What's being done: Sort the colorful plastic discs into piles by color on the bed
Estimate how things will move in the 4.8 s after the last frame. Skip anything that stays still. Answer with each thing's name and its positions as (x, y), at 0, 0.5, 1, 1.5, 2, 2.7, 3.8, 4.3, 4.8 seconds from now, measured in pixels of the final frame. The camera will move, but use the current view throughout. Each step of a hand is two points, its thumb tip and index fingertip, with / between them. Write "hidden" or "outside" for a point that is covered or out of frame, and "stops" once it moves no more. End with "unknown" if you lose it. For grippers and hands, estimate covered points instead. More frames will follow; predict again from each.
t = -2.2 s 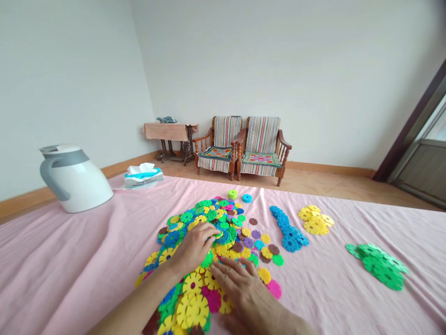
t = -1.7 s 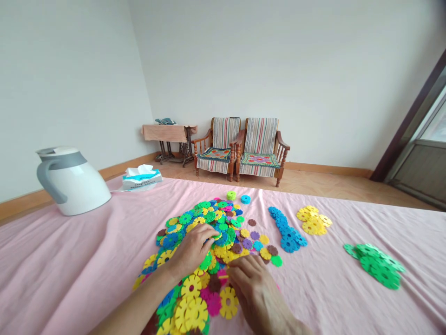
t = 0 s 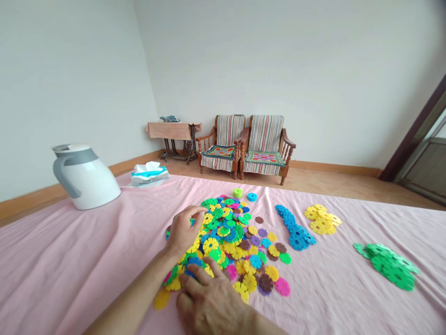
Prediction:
yellow plastic disc: hidden hidden hidden (260, 244) (330, 225) hidden hidden hidden hidden
yellow plastic disc: hidden hidden hidden hidden hidden hidden (237, 226) (313, 213) (310, 213)
left hand: (203, 213)/(208, 212) (215, 247)/(224, 235) (204, 289)/(218, 244) (233, 260)/(238, 228) (163, 290)/(169, 281) (183, 275)/(187, 268) (217, 234)/(226, 225) (215, 233)/(223, 226) (213, 235)/(221, 227)
right hand: (178, 313)/(180, 305) (250, 251)/(239, 242) (258, 284)/(253, 246) (267, 243)/(257, 245) (333, 220)/(332, 218) (305, 233)/(301, 225) (238, 231)/(232, 221) (312, 211)/(310, 214) (282, 227)/(278, 228)

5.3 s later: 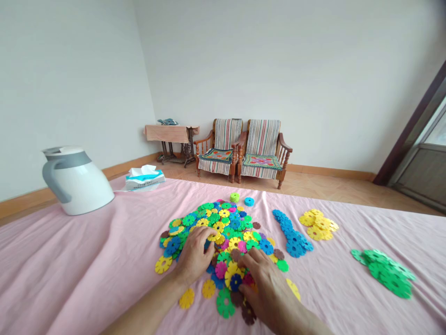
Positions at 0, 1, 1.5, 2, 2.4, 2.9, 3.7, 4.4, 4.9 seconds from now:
green plastic disc: hidden (251, 248) (251, 248) (251, 248) (253, 253) (316, 237) (425, 291) stops
green plastic disc: hidden hidden hidden hidden hidden (229, 235) (229, 235) (231, 234) (348, 240)
left hand: (209, 242)/(218, 237) (219, 247)/(222, 245) (220, 243)/(222, 245) (220, 242)/(222, 245) (220, 242)/(222, 245) (220, 242)/(221, 245) (222, 245)/(222, 244) (217, 247)/(219, 246) (218, 245)/(220, 246)
right hand: (250, 286)/(233, 260) (256, 254)/(248, 249) (256, 254)/(251, 240) (252, 257)/(248, 241) (251, 259)/(248, 246) (315, 229)/(310, 232) (326, 230)/(320, 229) (231, 238)/(226, 234) (350, 235)/(348, 237)

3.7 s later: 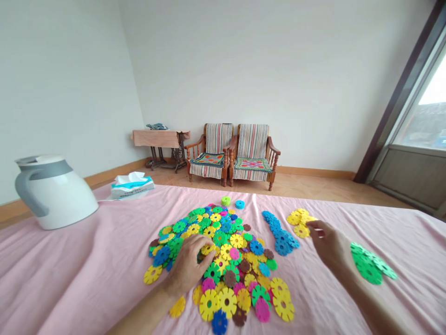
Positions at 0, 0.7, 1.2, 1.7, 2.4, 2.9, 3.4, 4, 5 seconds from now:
green plastic disc: (220, 239) (222, 238) (329, 235) hidden hidden hidden hidden hidden hidden
green plastic disc: hidden hidden hidden hidden hidden (241, 248) (259, 250) hidden hidden
green plastic disc: hidden hidden hidden hidden hidden hidden hidden (243, 255) (276, 233)
right hand: (310, 228)/(305, 227) (222, 242)/(217, 239) (330, 231)/(329, 233) unknown

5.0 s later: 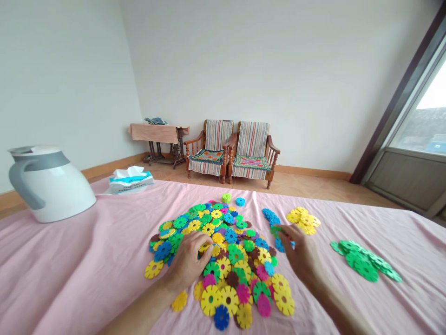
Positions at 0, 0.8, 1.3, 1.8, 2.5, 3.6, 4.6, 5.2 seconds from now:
green plastic disc: hidden hidden hidden (235, 265) (352, 242) hidden hidden hidden
left hand: (212, 245)/(213, 249) (211, 245)/(213, 249) (217, 253)/(220, 254) (223, 259)/(224, 259) stops
right hand: (280, 233)/(274, 229) (342, 231)/(339, 227) (231, 273)/(227, 248) (240, 267)/(234, 259) (353, 237)/(351, 230) (259, 256)/(252, 247) (245, 258)/(245, 258) (261, 233)/(260, 235)

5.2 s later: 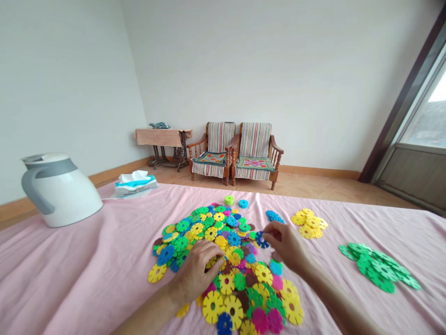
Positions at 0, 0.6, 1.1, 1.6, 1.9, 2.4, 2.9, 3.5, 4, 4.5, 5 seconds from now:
dark blue plastic disc: (262, 240) (266, 224) stops
left hand: (224, 260)/(225, 261) (223, 259)/(226, 260) (222, 259)/(226, 260) (221, 256)/(225, 254) (210, 228)/(208, 217) (211, 216)/(207, 212) (233, 247)/(237, 241) (227, 273)/(233, 258) (228, 258)/(234, 255) (234, 266)/(240, 261) (234, 266)/(241, 260)
right hand: (264, 235)/(264, 238) (291, 245)/(297, 230) (278, 234)/(279, 222) (279, 247)/(277, 240) (278, 253)/(276, 250) (277, 253)/(274, 252) (278, 254)/(275, 255) (269, 264)/(256, 247) (275, 267)/(264, 258) (275, 247)/(266, 234) (273, 235)/(270, 242)

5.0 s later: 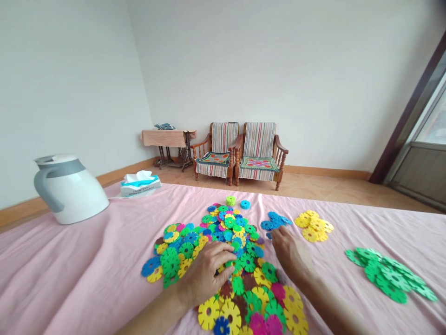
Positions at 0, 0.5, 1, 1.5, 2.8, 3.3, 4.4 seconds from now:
yellow plastic disc: hidden hidden hidden hidden hidden (227, 244) (303, 238)
left hand: (233, 267)/(240, 262) (233, 267)/(238, 263) (223, 247)/(228, 249) (221, 243)/(225, 245) (210, 243)/(220, 242) (215, 246)/(225, 249) (220, 248)/(228, 250)
right hand: (275, 237)/(272, 244) (286, 230)/(282, 231) (247, 314)/(248, 261) (231, 268)/(228, 243) (230, 248)/(220, 234) (226, 249)/(221, 237) (304, 235)/(305, 240)

